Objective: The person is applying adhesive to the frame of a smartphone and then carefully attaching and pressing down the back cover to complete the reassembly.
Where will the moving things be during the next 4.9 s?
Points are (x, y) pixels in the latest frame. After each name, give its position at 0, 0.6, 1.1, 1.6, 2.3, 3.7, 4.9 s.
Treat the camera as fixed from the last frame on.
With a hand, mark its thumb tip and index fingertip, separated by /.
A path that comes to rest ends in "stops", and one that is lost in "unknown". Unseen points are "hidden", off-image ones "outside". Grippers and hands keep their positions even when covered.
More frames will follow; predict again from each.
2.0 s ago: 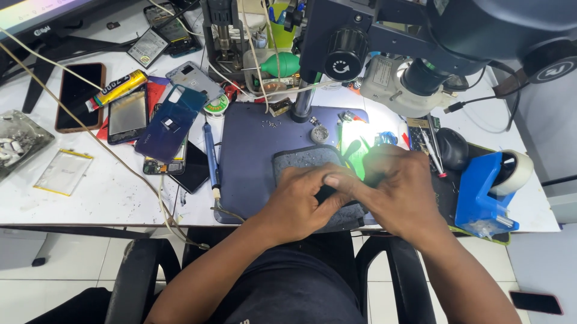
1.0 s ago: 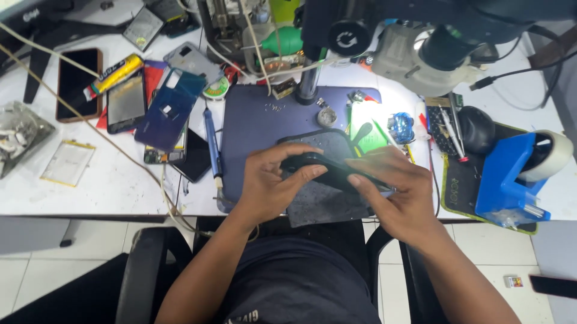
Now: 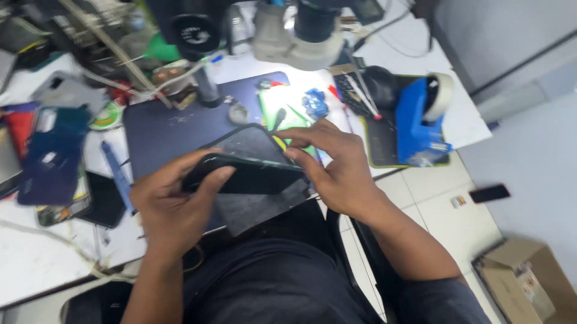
black smartphone: (248, 175) (225, 158) (239, 184) (240, 192) (270, 189) (259, 199) (172, 216)
left hand: (225, 165)/(214, 148) (221, 146)/(212, 145) (231, 151)/(231, 145) (242, 162)/(237, 159) (266, 193)/(257, 186) (263, 196)/(257, 195) (150, 171)/(167, 171)
right hand: (289, 148)/(278, 134) (334, 161)/(332, 163) (256, 155)/(251, 158) (265, 148)/(270, 175) (271, 158)/(289, 164) (257, 169)/(277, 181) (262, 147)/(261, 145)

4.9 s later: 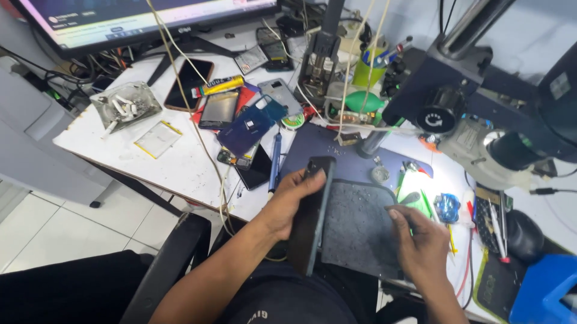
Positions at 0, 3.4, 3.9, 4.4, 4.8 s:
black smartphone: (311, 214) (334, 187) (320, 199) (337, 198) (345, 183)
left hand: (324, 177)/(328, 183) (322, 172)/(330, 167) (299, 173)/(341, 177) (341, 191)/(354, 179) (344, 174)/(343, 164)

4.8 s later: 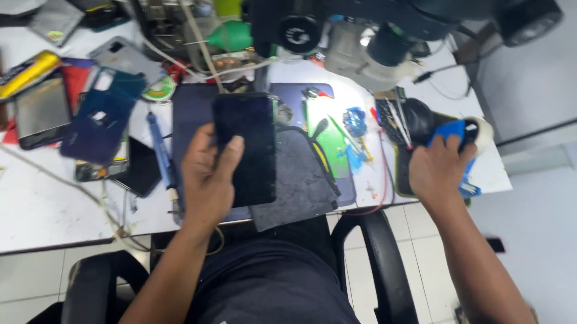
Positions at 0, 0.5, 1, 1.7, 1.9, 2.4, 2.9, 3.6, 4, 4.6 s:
black smartphone: (245, 148) (256, 150) (255, 151) (250, 155) (254, 159) (287, 182) (285, 193) (285, 188) (285, 187) (291, 181)
strip of clear tape: hidden hidden hidden hidden (415, 167) (342, 166) (292, 158) (280, 153) hidden hidden
left hand: (238, 139)/(234, 127) (245, 142)/(245, 128) (243, 147)/(242, 126) (240, 152)/(246, 131) (250, 159)/(255, 138) (279, 188)/(293, 156) (284, 197)/(265, 195) (283, 187)/(291, 180) (284, 187)/(251, 180) (285, 183)/(297, 150)
right hand: (425, 162)/(425, 163) (431, 185)/(420, 189) (426, 180)/(408, 166) (413, 175)/(408, 168) (416, 169)/(418, 163) (344, 157)/(347, 149) (293, 154)/(292, 141) (301, 139)/(288, 136) (315, 129)/(297, 125) (317, 124)/(295, 125)

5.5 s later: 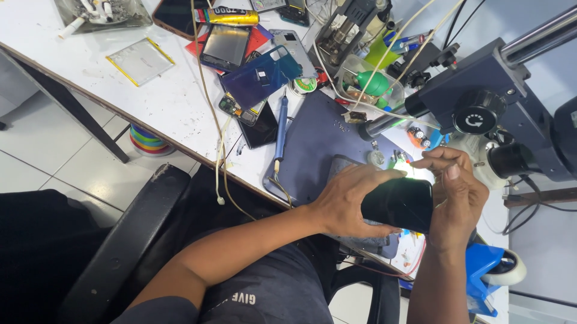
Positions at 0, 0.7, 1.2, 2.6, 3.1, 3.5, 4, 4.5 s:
black smartphone: (389, 202) (389, 199) (390, 199) (391, 198) (390, 196) (390, 197) (390, 199) (377, 177)
left hand: (398, 231)/(402, 176) (394, 230)/(388, 171) (393, 230)/(385, 173) (395, 228)/(392, 169) (398, 225)/(404, 169) (398, 226)/(399, 164) (398, 226)/(402, 173) (387, 194)/(375, 153)
right hand: (451, 166)/(421, 162) (452, 164)/(421, 158) (454, 162)/(423, 159) (450, 160)/(423, 157) (447, 161)/(421, 155) (446, 160)/(420, 157) (411, 171)/(409, 165) (417, 187)/(404, 170)

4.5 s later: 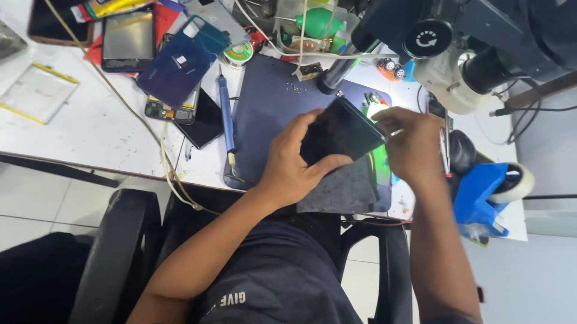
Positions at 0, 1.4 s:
black smartphone: (335, 140) (329, 156)
left hand: (351, 156)/(326, 113) (312, 117)/(341, 132)
right hand: (392, 132)/(373, 117) (504, 215)/(508, 227)

